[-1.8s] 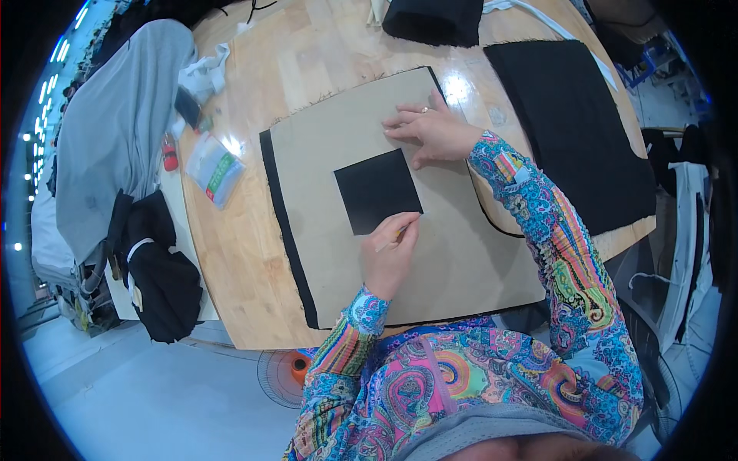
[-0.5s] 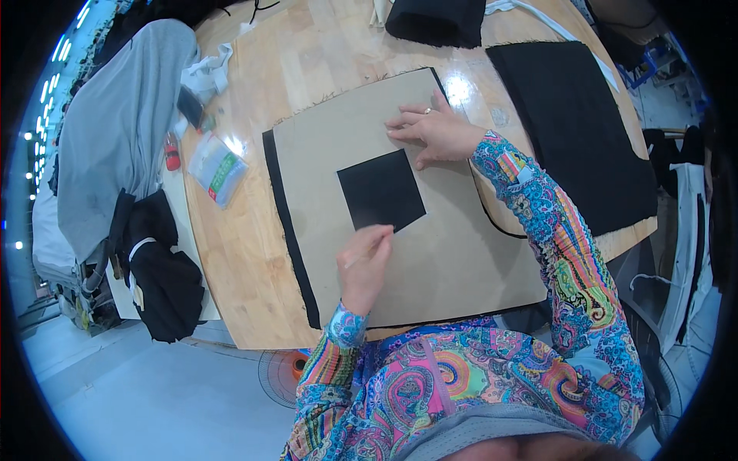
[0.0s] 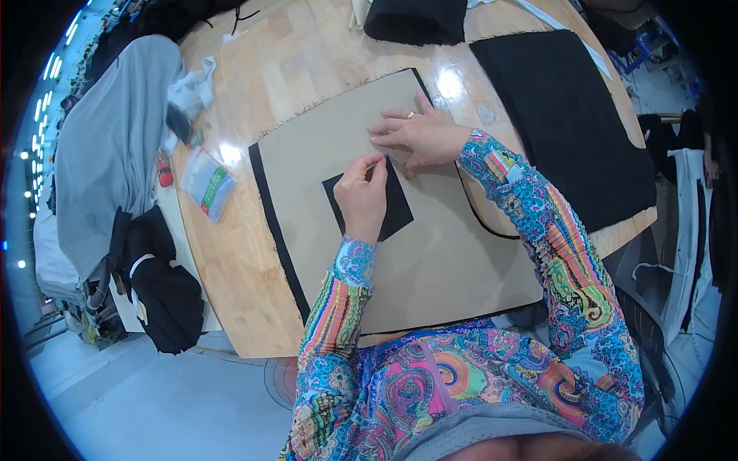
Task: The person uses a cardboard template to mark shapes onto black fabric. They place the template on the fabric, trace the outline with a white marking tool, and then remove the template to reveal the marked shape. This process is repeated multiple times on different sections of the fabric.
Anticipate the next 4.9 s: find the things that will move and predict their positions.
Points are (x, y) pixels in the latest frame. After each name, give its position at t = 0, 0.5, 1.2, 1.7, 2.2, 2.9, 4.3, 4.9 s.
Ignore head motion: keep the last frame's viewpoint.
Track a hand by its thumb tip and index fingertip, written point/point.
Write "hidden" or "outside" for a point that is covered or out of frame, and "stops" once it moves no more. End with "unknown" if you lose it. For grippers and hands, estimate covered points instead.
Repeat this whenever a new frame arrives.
cardboard template with pocket cutout: (377, 214) (377, 214) (377, 214) (381, 206) (195, 225) (200, 237) stops
thin white marking pen: (370, 173) (374, 192) (330, 257) (292, 279) (205, 321) (331, 322) (351, 18) (537, 107)
black fabric panel: (390, 211) (390, 211) (390, 211) (390, 211) (390, 211) (386, 226) (505, 157) (575, 61)
left hand: (380, 161)/(377, 157) (387, 176)/(386, 170) (339, 241)/(336, 239) (305, 257)/(294, 259) (201, 304)/(203, 311) (341, 322)/(337, 318) outside (549, 98)/(546, 101)
right hand: (415, 176)/(378, 142) (412, 177)/(376, 142) (414, 175)/(379, 140) (417, 162)/(406, 122) (474, 177)/(477, 154) (463, 299)/(462, 286) (635, 57)/(632, 54) (673, 101)/(669, 93)

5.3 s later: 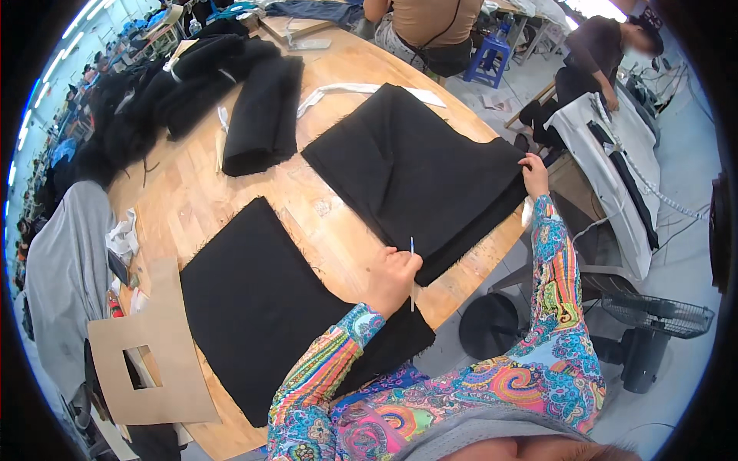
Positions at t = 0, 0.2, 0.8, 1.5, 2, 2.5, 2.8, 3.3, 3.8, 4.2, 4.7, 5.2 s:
thin white marking pen: (412, 272) (423, 277) (312, 327) (221, 417) (220, 419) (222, 421) (212, 429) (194, 429) (389, 349) (402, 341) (297, 363) (192, 423)
black fabric panel: (424, 179) (422, 177) (418, 177) (418, 163) (413, 163) (411, 166) (385, 181) stops
black fabric panel: (277, 311) (277, 311) (277, 311) (277, 311) (277, 311) (277, 311) (277, 311) (277, 311) (284, 311) (279, 314) (280, 320) (250, 324)
left hand: (413, 265)/(415, 265) (424, 274)/(425, 275) (324, 311)/(317, 315) (218, 402)/(222, 406) (217, 403)/(220, 405) (216, 405)/(219, 410) (205, 414)/(202, 417) (191, 413)/(187, 422) (390, 352)/(388, 349) (405, 344)/(404, 341) (306, 360)/(296, 362) (183, 406)/(183, 414)
right hand: (524, 168)/(521, 162) (527, 173)/(525, 167) (378, 153)/(378, 146) (344, 150)/(347, 149) (327, 150)/(330, 149) (329, 154)/(339, 141) (321, 163)/(325, 144) (265, 293)/(254, 281) (273, 209)/(273, 201) (274, 206)/(276, 202) (274, 228)/(263, 210) (254, 335)/(234, 297)

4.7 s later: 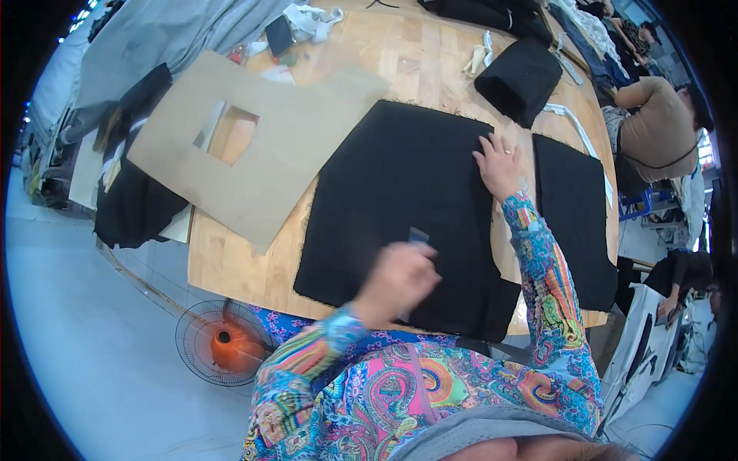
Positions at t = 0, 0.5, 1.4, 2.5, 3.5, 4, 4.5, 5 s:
cardboard template with pocket cutout: (246, 146) (246, 146) (99, 161) (450, 217) (421, 219) stops
thin white marking pen: (413, 271) (198, 228) (98, 338) (326, 207) (329, 218) (327, 219) (323, 223) (313, 302)
black fabric panel: (404, 219) (419, 210) stops
left hand: (423, 275)/(415, 270) (209, 204)/(198, 211) (77, 293)/(82, 321) (351, 203)/(338, 202) (343, 210)/(337, 208) (342, 209)/(336, 208) (341, 214)/(334, 214) (326, 290)/(315, 291)
right hand: (472, 153)/(478, 134) (383, 211)/(400, 166) (303, 188)/(302, 169) (581, 184)/(537, 177) (355, 151)/(366, 116) unknown

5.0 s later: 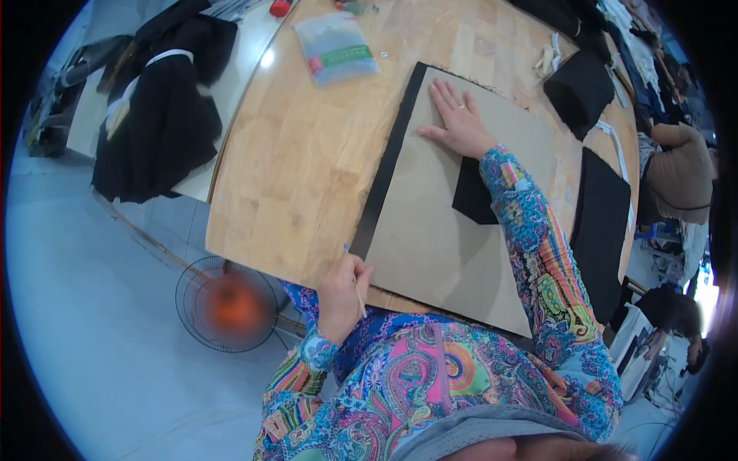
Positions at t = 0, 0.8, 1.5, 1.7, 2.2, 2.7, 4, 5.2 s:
thin white marking pen: (355, 282) (345, 277) (339, 286) (339, 286) (342, 282) (347, 279) (397, 174) (478, 162)
left hand: (370, 271)/(359, 271) (366, 268)/(356, 273) (362, 278)/(353, 282) (362, 277)/(353, 281) (365, 272)/(354, 276) (368, 272)/(357, 274) (405, 190)/(405, 174) (495, 165)/(490, 162)

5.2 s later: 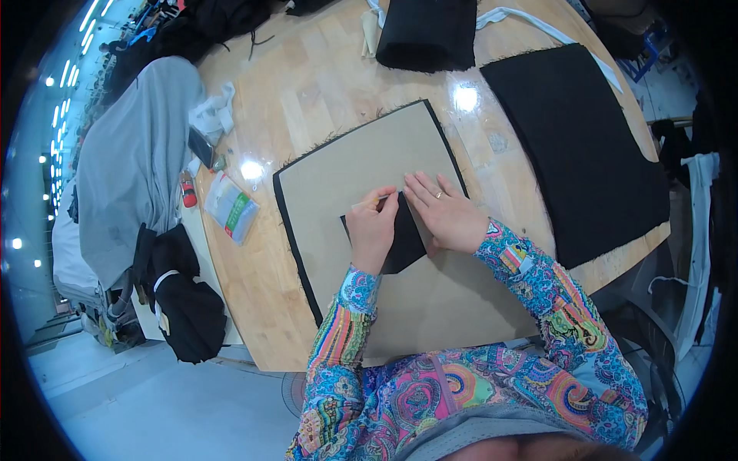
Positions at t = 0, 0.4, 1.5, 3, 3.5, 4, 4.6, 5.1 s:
thin white marking pen: (376, 206) (363, 210) (315, 229) (349, 283) (380, 289) (382, 288) (362, 291) (403, 279)
left hand: (393, 194)/(391, 192) (383, 199)/(380, 198) (331, 220)/(331, 217) (358, 274)/(357, 269) (386, 281)/(386, 274) (390, 278)/(389, 272) (373, 278)/(371, 272) (419, 264)/(419, 257)

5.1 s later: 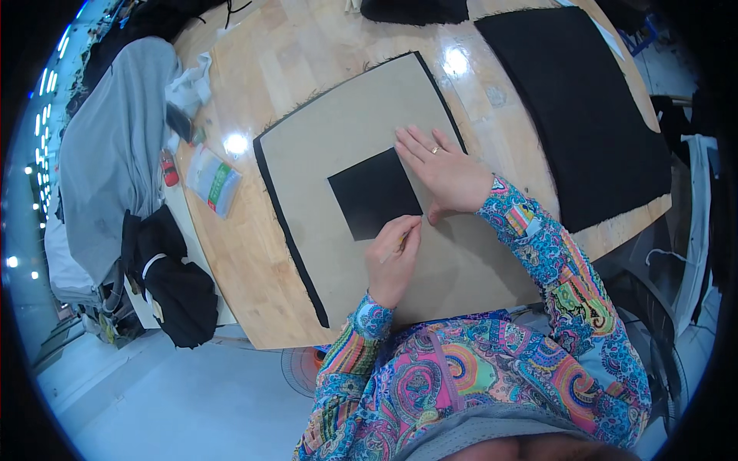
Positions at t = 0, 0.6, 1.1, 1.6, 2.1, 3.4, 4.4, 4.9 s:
cardboard template with pocket cutout: (384, 205) (384, 205) (384, 205) (384, 205) (384, 205) (371, 203) (215, 247) (215, 247)
thin white marking pen: (399, 244) (382, 256) (374, 258) (373, 173) (379, 186) (281, 284) (293, 324) (346, 319)
black fabric panel: (378, 197) (378, 197) (378, 197) (378, 197) (378, 197) (378, 197) (378, 197) (395, 206)
left hand: (416, 227)/(416, 220) (392, 242)/(392, 236) (386, 239)/(385, 233) (386, 156)/(382, 153) (394, 168)/(392, 163) (286, 263)/(276, 270) (301, 321)/(293, 311) (360, 313)/(355, 313)

